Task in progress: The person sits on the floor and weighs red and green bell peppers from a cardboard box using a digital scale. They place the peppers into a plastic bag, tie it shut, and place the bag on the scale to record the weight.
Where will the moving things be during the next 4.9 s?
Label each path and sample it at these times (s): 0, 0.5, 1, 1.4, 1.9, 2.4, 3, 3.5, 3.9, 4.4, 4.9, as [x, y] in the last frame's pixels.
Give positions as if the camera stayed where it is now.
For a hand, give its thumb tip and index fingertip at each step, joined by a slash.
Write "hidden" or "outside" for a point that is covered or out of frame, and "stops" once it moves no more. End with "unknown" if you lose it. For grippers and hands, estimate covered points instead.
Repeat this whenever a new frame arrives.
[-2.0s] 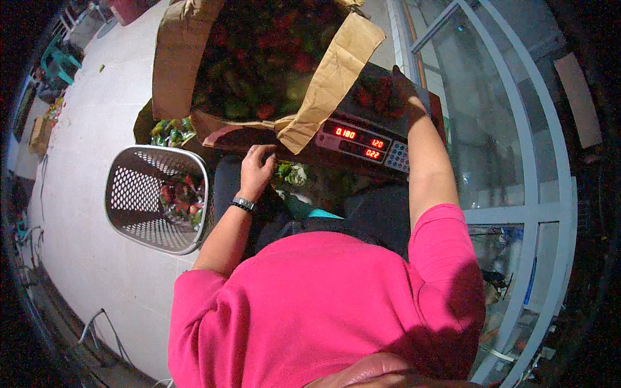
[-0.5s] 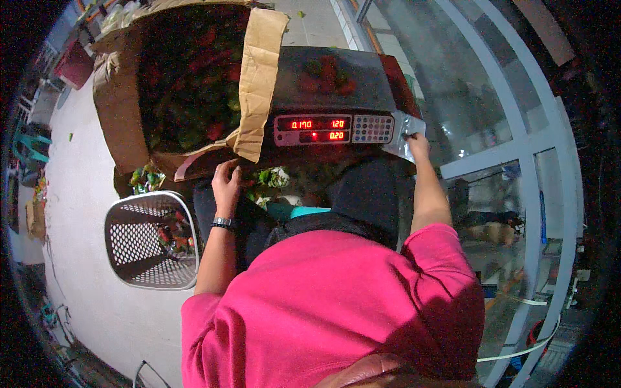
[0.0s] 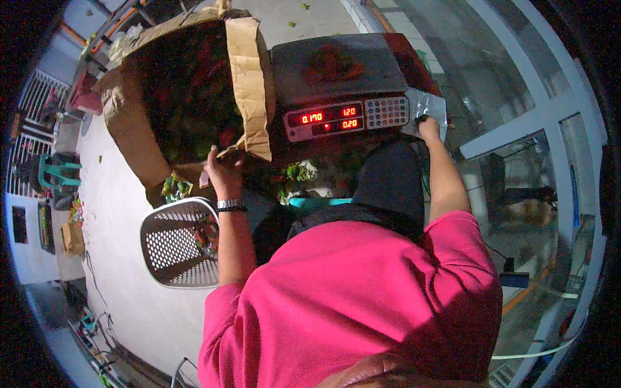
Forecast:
clear plastic bag: hidden hidden hidden hidden hidden hidden hidden hidden [438, 69] [340, 173] [286, 185]
stack of clear plastic bags: [427, 112] [425, 118] [429, 118] [429, 118] [423, 115] [433, 99] [429, 83] [419, 90] stops
left hand: [230, 153]/[220, 146] [224, 159]/[221, 155] [227, 174]/[224, 170] [229, 175]/[228, 171] [233, 176]/[232, 171] [241, 174]/[237, 170] [241, 173]/[236, 171] [243, 179]/[239, 175] [251, 179]/[244, 172] [332, 171]/[328, 151] [264, 159]/[269, 156]
right hand: [421, 121]/[423, 121] [439, 87]/[440, 91] [447, 57]/[446, 57] [418, 110]/[437, 101] [437, 119]/[441, 105] [447, 85]/[446, 77] [418, 90]/[417, 86] [417, 86]/[422, 80] [436, 65]/[436, 66] [363, 145]/[355, 125] [313, 154]/[303, 132]

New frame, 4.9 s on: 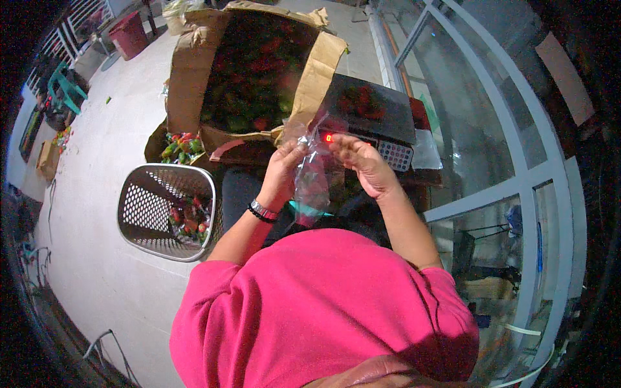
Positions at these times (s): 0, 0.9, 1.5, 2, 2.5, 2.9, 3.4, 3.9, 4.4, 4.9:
clear plastic bag: [312, 173] [375, 174] [370, 178] [348, 170] [332, 173] [334, 187] [328, 172] [333, 186] [332, 180] [325, 165]
left hand: [302, 145]/[307, 145] [315, 163]/[339, 167] [331, 170]/[331, 175] [327, 165]/[330, 168] [301, 153]/[307, 155] [332, 178]/[328, 160] [321, 186]/[318, 174] [328, 192]/[332, 188] [323, 171]/[324, 162] [306, 173]/[304, 149]
right hand: [350, 151]/[339, 137] [465, 137]/[459, 137] [441, 157]/[452, 147] [326, 182]/[333, 174] [361, 152]/[358, 156] [337, 165]/[340, 160] [347, 180]/[341, 158] [345, 184]/[342, 161] [339, 182]/[335, 170] [349, 174]/[343, 156]

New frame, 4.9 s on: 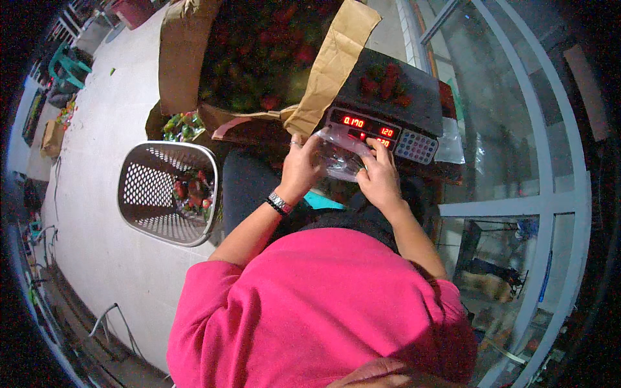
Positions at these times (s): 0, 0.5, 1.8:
clear plastic bag: [341, 155] [345, 162] [321, 168]
red bell pepper: [387, 85] [387, 85] [400, 121]
left hand: [318, 161]/[318, 135] [330, 163]/[324, 144] [306, 163]/[308, 147]
right hand: [366, 168]/[362, 147] [375, 170]/[374, 157] [403, 122]/[394, 105]

